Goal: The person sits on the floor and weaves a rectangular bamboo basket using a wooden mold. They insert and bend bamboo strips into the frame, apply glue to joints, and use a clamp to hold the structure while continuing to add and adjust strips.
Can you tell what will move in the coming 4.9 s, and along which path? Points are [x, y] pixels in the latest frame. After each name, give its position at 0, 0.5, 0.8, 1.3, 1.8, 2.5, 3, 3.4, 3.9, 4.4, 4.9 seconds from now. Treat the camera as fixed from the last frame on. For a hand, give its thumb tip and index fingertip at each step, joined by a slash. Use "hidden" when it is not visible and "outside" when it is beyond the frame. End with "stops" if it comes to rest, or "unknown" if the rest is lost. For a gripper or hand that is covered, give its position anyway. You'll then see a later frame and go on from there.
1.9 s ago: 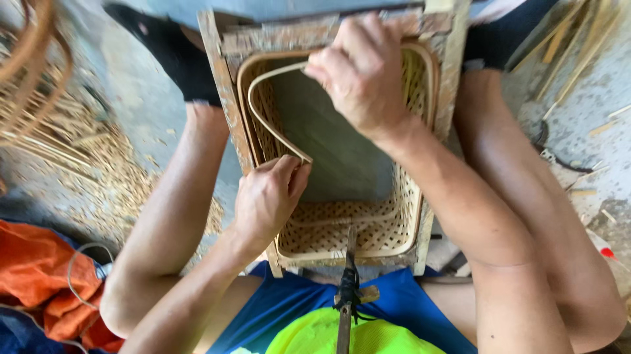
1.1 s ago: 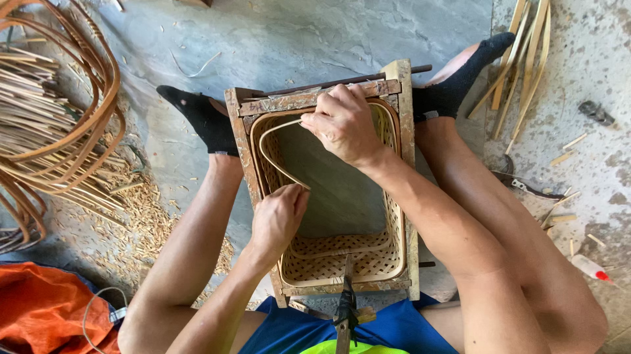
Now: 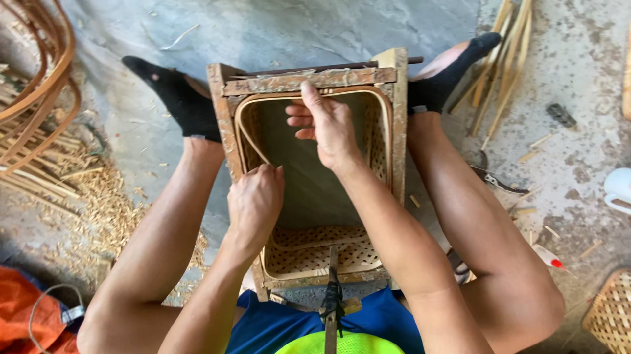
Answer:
thin bamboo rim strip: [243, 123] [240, 133] [241, 142] [245, 151] [224, 245] outside stops
left hand: [280, 168]/[272, 180] [276, 147]/[267, 158] [283, 148]/[273, 159] [291, 145]/[285, 152] [246, 191]/[234, 188] [242, 311]/[242, 316] [246, 324]/[251, 313] [250, 313]/[250, 303] [267, 302]/[276, 298] [263, 331]/[252, 338] [252, 340]/[250, 342]
right hand: [310, 89]/[301, 103] [281, 250]/[288, 231] [279, 258]/[282, 245] [286, 255]/[288, 240] [276, 258]/[278, 244] unknown

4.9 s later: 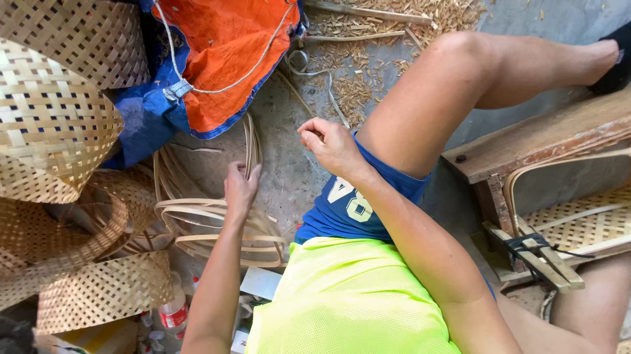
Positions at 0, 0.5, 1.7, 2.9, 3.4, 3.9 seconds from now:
thin bamboo rim strip: [511, 189] [511, 189] [511, 189] [608, 160] [591, 152] [596, 146]
wooden mold holding a woven basket: [560, 187] [560, 187] [560, 187] [528, 195] [540, 203] [536, 183]
bunch of pale bamboo hoops: [205, 167] [214, 169] [168, 238] hidden hidden hidden
left hand: [258, 170]/[245, 166] [256, 167]/[253, 168] [268, 206]/[265, 206] [556, 165]/[593, 108] [546, 155]/[588, 110] [543, 145]/[603, 108]
right hand: [303, 135]/[301, 132] [306, 133]/[303, 131] [312, 152]/[308, 152] [538, 270]/[535, 264] [551, 276]/[547, 271] [523, 290]/[520, 283]

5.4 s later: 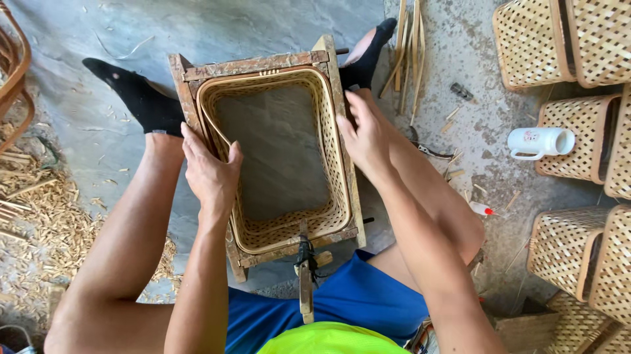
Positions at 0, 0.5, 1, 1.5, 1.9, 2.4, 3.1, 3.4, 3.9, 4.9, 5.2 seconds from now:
thin bamboo rim strip: [217, 128] [220, 128] [230, 142] [232, 144] [228, 143] [227, 145] [217, 142] [219, 135] [216, 137] [222, 139] [222, 142]
left hand: [237, 146]/[178, 123] [300, 148]/[281, 133] [354, 160]/[343, 160] [350, 168]/[341, 166] [343, 170]/[336, 164] [338, 168]/[330, 162] [230, 151]/[185, 136] [240, 157]/[222, 151] [233, 157]/[225, 156] [240, 163]/[222, 153] [237, 161]/[190, 138]
right hand: [339, 119]/[348, 96] [325, 79]/[346, 43] [324, 87]/[352, 43] [329, 86]/[355, 42] [329, 87]/[354, 43] [326, 89]/[349, 43] [324, 82]/[349, 38] [323, 77]/[349, 31] [196, 90]/[199, 96] [265, 164]/[254, 154] [260, 233]/[260, 225]

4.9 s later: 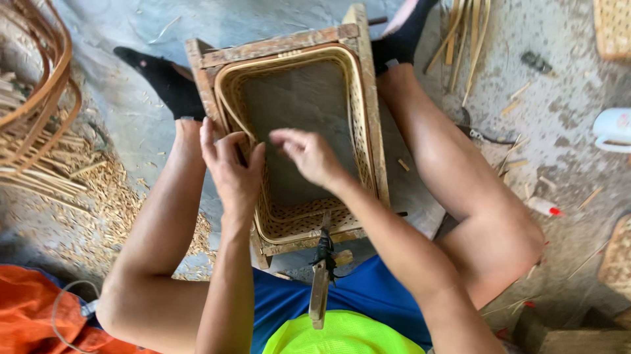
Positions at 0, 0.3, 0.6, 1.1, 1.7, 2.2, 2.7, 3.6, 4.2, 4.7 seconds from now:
thin bamboo rim strip: [240, 122] [243, 123] [267, 106] [268, 97] [259, 120] [269, 117] [256, 120] stops
wooden mold holding a woven basket: [294, 146] [304, 136] [323, 124] [323, 124] [306, 140] [304, 122] [305, 142] [310, 145] [320, 145] [316, 145]
left hand: [256, 148]/[236, 137] [254, 145]/[207, 121] [278, 178]/[244, 145] [275, 176]/[243, 144] [274, 175]/[234, 148] [351, 157]/[351, 150] [381, 144]/[373, 144] [367, 148]/[360, 146] [373, 151]/[369, 148] [267, 127]/[213, 113]
right hand: [283, 147]/[273, 137] [279, 216]/[281, 207] [284, 229]/[287, 215] [280, 224]/[281, 213] [356, 194]/[354, 191] [405, 194]/[404, 182] [376, 96]/[394, 76] [354, 59]/[389, 24] [362, 55]/[392, 29] [360, 48]/[388, 22]

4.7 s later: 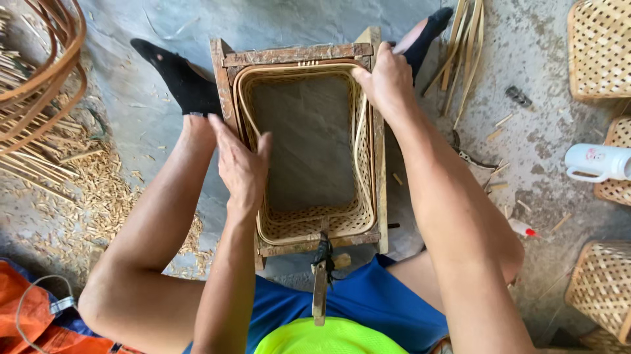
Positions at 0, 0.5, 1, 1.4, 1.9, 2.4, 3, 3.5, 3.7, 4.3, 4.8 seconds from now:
thin bamboo rim strip: [251, 121] [244, 119] [241, 120] [246, 122] [242, 116] [251, 114] [238, 126] [243, 134] [248, 132] [245, 120] [245, 122]
wooden mold holding a woven basket: [306, 152] [304, 141] [298, 136] [306, 140] [309, 138] [328, 127] [305, 149] stops
left hand: [263, 132]/[209, 114] [251, 133]/[227, 110] [248, 137]/[249, 138] [255, 159]/[244, 141] [256, 137]/[238, 139] [255, 131]/[231, 121] [246, 137]/[219, 121] [253, 144]/[219, 126] [256, 145]/[218, 123] [254, 135]/[237, 136] [255, 142]/[242, 142]
right hand: [359, 64]/[387, 42] [357, 62]/[386, 40] [351, 56]/[374, 33] [355, 57]/[384, 35] [353, 53]/[385, 28] [373, 71]/[395, 39] [359, 149]/[397, 119] [354, 157]/[381, 131] [354, 156]/[394, 127] [234, 67]/[237, 66] [237, 79]/[234, 78]

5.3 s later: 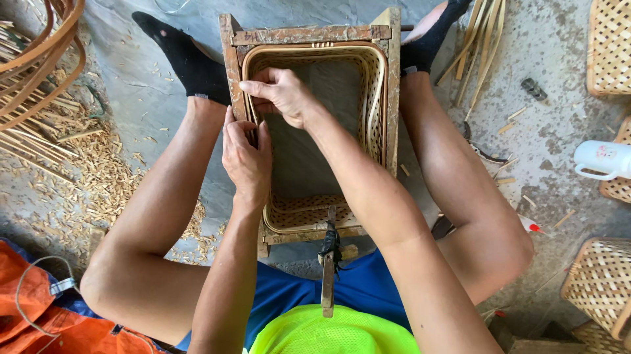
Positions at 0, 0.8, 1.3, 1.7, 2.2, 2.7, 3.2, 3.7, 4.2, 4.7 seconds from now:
thin bamboo rim strip: [250, 106] [246, 99] [248, 103] [258, 105] [257, 108] [260, 122] [257, 117] [255, 107] [265, 118] [265, 123]
wooden mold holding a woven basket: [314, 138] [314, 138] [314, 138] [316, 145] [312, 140] [318, 149] [316, 150] [314, 140] [322, 148] [317, 147]
left hand: [263, 124]/[248, 127] [263, 122]/[253, 126] [265, 126]/[258, 130] [264, 128]/[258, 131] [268, 129]/[260, 128] [266, 132]/[226, 107] [266, 130]/[221, 106] [265, 130]/[224, 99] [268, 133]/[231, 103] [239, 124]/[228, 107]
right hand: [246, 86]/[250, 83] [249, 108]/[245, 98] [238, 49]/[238, 57] [248, 65]/[259, 49] [233, 53]/[221, 48] [368, 111]/[368, 101] [278, 244]/[282, 233] [378, 146]/[415, 123] [372, 140]/[403, 117] [415, 152]/[422, 134]

